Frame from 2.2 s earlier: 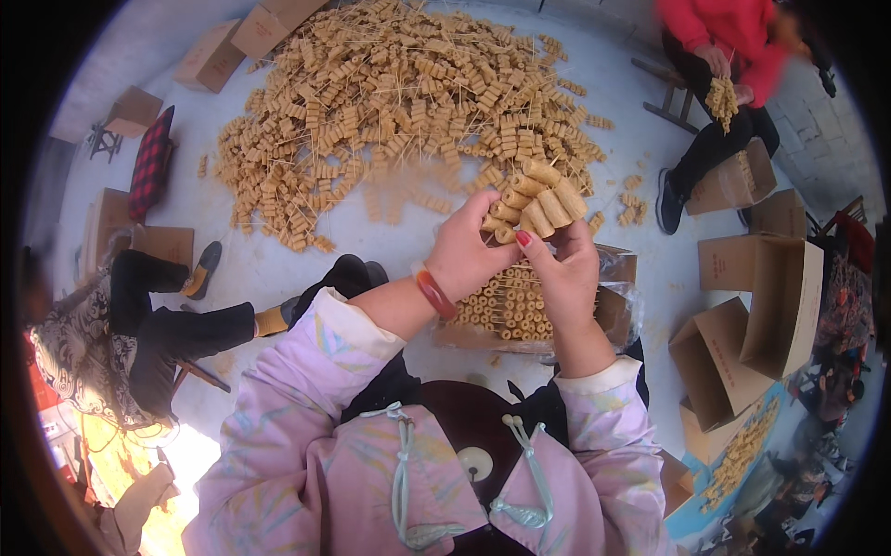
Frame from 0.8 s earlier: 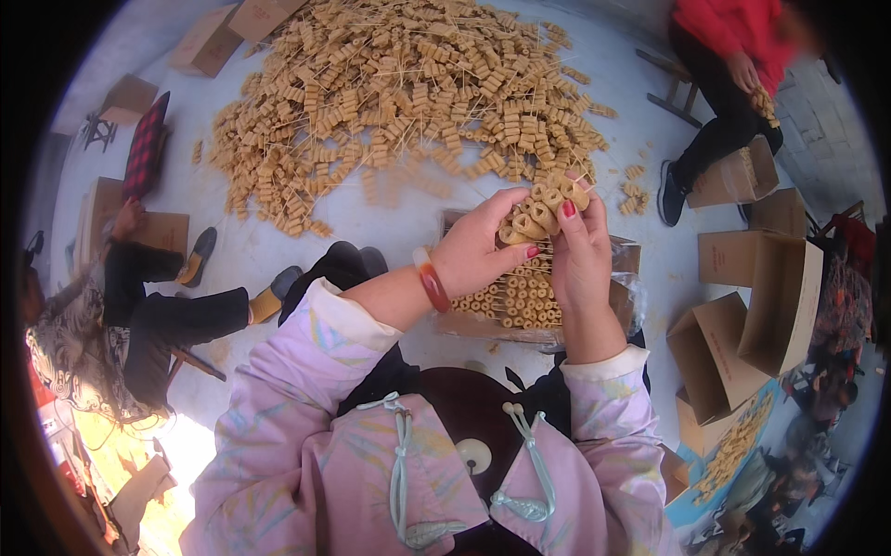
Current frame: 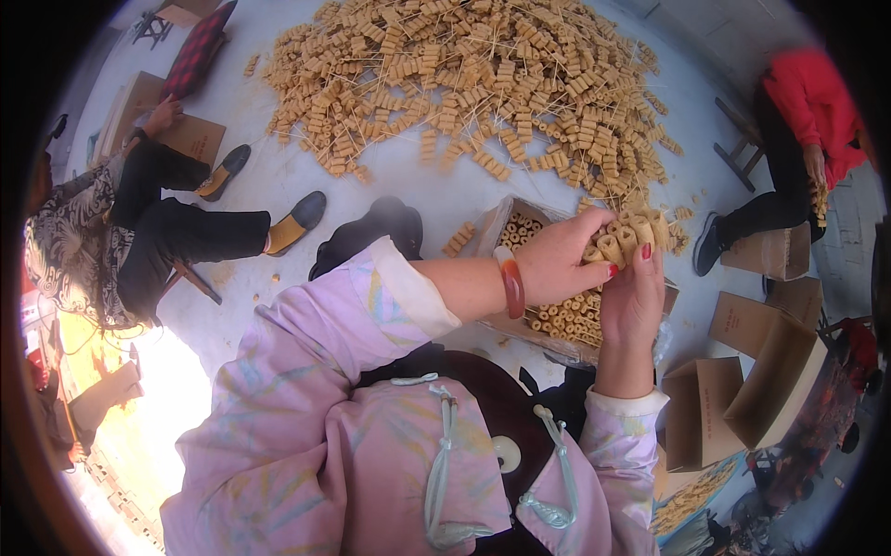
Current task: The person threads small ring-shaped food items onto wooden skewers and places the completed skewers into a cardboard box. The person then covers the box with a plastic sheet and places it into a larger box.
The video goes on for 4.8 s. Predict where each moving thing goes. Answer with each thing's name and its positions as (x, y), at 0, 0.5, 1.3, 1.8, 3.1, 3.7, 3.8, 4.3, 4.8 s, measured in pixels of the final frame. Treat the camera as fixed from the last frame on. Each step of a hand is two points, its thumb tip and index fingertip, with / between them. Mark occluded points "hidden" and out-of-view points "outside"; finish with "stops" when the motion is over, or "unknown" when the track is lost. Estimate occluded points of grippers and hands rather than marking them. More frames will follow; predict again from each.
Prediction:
bunch of skewers with tan food rings: (629, 239) (641, 255) (633, 250) (600, 237) (611, 236) (599, 213) (598, 207) (600, 200) (612, 202)
single skewer of tan food rings: (434, 147) (434, 147) (434, 147) (412, 158) (591, 246) (601, 223) (597, 206) (612, 200) (627, 216)
left hand: (609, 271)/(611, 217) (504, 109)/(499, 100) (420, 197)/(405, 184) (407, 201)/(392, 190) (588, 194)/(604, 193) (596, 194)/(596, 185) (579, 178)/(597, 183) (568, 163)/(607, 172) (572, 169)/(610, 178)
right hand: (645, 244)/(646, 213) (665, 257)/(655, 234) (650, 249)/(642, 235) (615, 236)/(612, 223) (618, 242)/(618, 210) (623, 228)/(625, 195) (606, 230)/(618, 198) (617, 230)/(634, 197) (621, 231)/(647, 197)

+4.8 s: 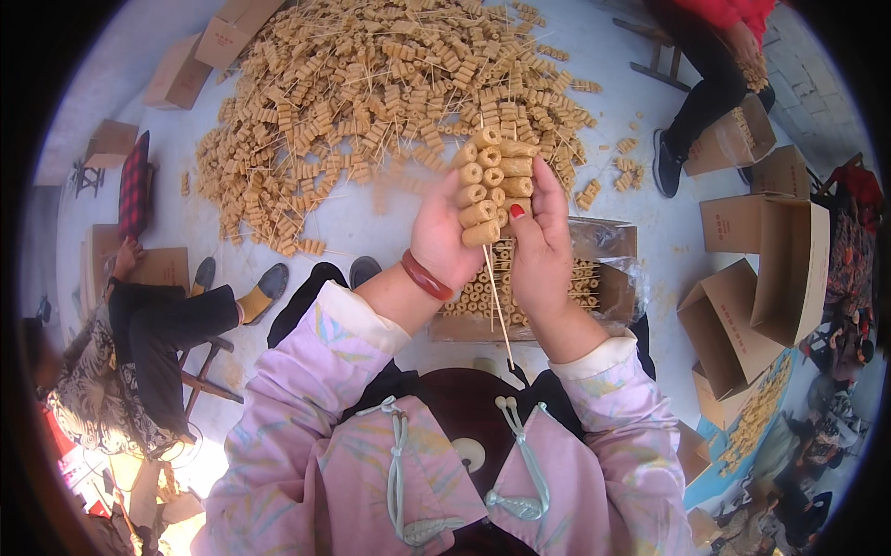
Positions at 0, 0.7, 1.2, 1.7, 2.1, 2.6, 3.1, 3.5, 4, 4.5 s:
bunch of skewers with tan food rings: (498, 181) (498, 186) (499, 189) (495, 184) (498, 186) (575, 192) (592, 197) (583, 201) (534, 209) (507, 264)
single skewer of tan food rings: (476, 199) (482, 200) (479, 200) (478, 176) hidden hidden hidden hidden hidden hidden
single skewer of tan food rings: hidden hidden hidden hidden (359, 171) (359, 171) (359, 171) (362, 172) (363, 183) (449, 310)
left hand: (447, 169)/(490, 158) (470, 170)/(484, 148) (485, 179)/(493, 159) (490, 181)/(497, 155) (494, 184)/(492, 154) (335, 121)/(325, 121) (367, 193)/(365, 197) (354, 179)/(352, 187) (345, 191)/(336, 172) (445, 244)/(440, 221)
right hand: (516, 206)/(533, 158) (514, 204)/(527, 164) (500, 208)/(526, 166) (485, 218)/(525, 164) (490, 221)/(523, 168) (599, 196)/(580, 173) (604, 197)/(598, 182) (599, 203)/(583, 188) (543, 237)/(522, 185) (527, 287)/(488, 245)

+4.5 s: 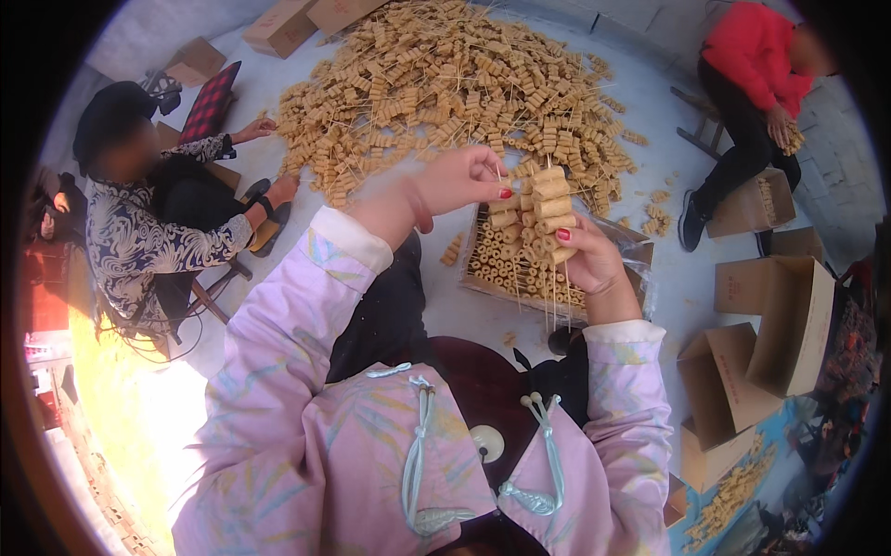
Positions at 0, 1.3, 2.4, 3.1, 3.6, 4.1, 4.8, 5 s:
bunch of skewers with tan food rings: (548, 215) (562, 195) (627, 207) (630, 209) (592, 198) (550, 242) (587, 218) (596, 208)
single skewer of tan food rings: (504, 218) (535, 187) hidden hidden hidden hidden hidden hidden
single skewer of tan food rings: (452, 250) (452, 250) (452, 250) (462, 248) (451, 149) (509, 214) (529, 215) (547, 198)
left hand: (503, 193)/(503, 179) (537, 190)/(531, 162) (445, 220)/(433, 212) (462, 256)/(449, 253) (456, 169)/(453, 165) (512, 237)/(513, 218) (532, 202)/(540, 196) (532, 199)/(539, 188)
right hand: (562, 232)/(536, 202) (585, 201)/(560, 179) (649, 213)/(622, 192) (646, 212)/(631, 197) (614, 221)/(580, 183) (565, 270)/(545, 216) (600, 241)/(578, 198) (608, 227)/(587, 190)

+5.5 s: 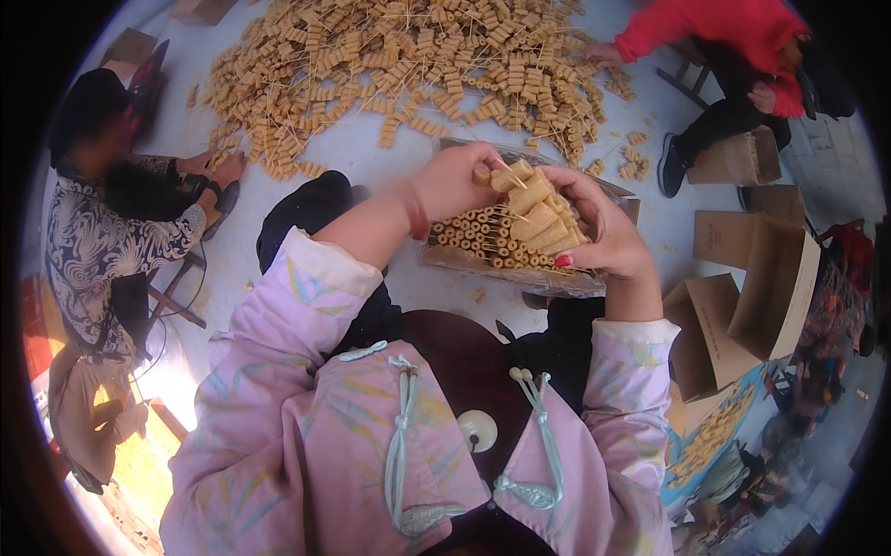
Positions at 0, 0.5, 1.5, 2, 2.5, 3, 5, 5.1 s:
bunch of skewers with tan food rings: (540, 211) (550, 171) (508, 173) (513, 158) (504, 145) (494, 146) (520, 207) (520, 207)
single skewer of tan food rings: (498, 177) (504, 155) hidden hidden hidden hidden hidden hidden
left hand: (494, 197)/(503, 173) (490, 149)/(501, 145) (481, 123)/(514, 131) (527, 177)/(496, 116) (522, 159)/(482, 103) (503, 148)/(510, 128) (537, 285)/(531, 250) (537, 286)/(531, 251)
right hand: (563, 261)/(541, 173) (570, 201)/(547, 149) (498, 221)/(531, 136) (505, 200)/(550, 135) (487, 195)/(531, 127) (479, 197)/(535, 131) (535, 229)/(525, 178) (536, 228)/(524, 178)

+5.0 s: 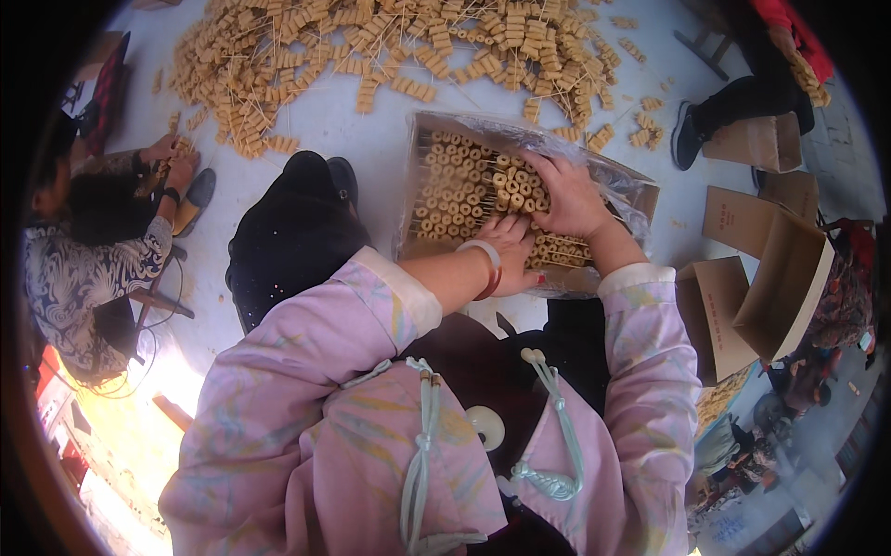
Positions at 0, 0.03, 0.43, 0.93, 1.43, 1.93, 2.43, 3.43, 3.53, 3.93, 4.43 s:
bunch of skewers with tan food rings: (518, 185) (518, 185) (517, 186) (518, 183) (541, 179) (528, 179) stops
left hand: (535, 275)/(529, 233) (535, 276)/(529, 233) (535, 277)/(529, 235) (533, 257)/(529, 231) (504, 178)/(511, 149) (501, 185)/(478, 157) (497, 190)/(479, 174) (495, 182)/(481, 165) (494, 172)/(480, 154) (499, 159)/(489, 148) (506, 160)/(491, 148)
right hand: (535, 211)/(524, 153) (536, 210)/(523, 152) (544, 201)/(519, 154) (542, 201)/(527, 153) (579, 196)/(584, 164) (557, 205)/(564, 189) (552, 198)/(560, 186) (553, 191)/(562, 177) (556, 187)/(566, 174) (552, 171)/(564, 160) (550, 190)/(561, 159)

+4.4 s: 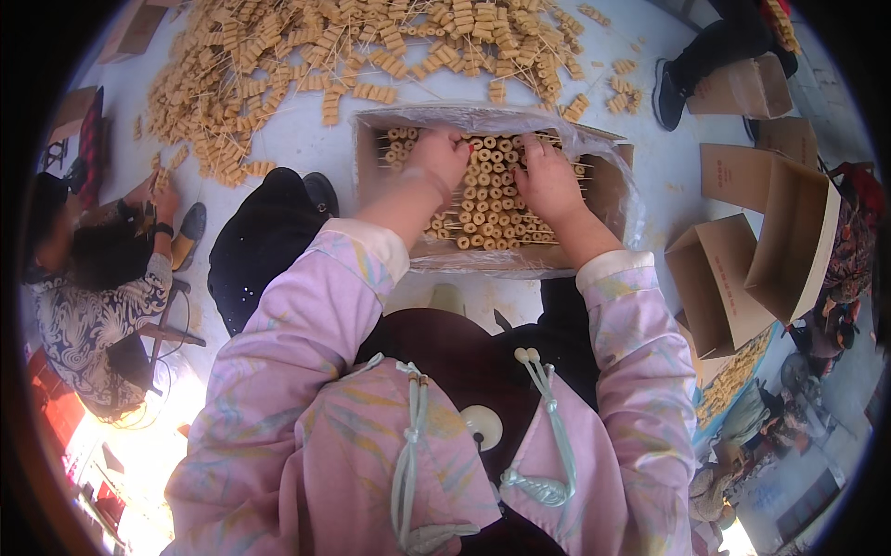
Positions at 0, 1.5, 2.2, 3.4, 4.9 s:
left hand: (470, 147)/(454, 138) (466, 180)/(454, 161) (470, 225)/(449, 201) (484, 235)/(457, 202) (485, 228)/(461, 197)
right hand: (520, 170)/(527, 137) (523, 185)/(523, 170) (521, 206)/(531, 204) (526, 249)/(539, 232) (520, 213)/(526, 209)

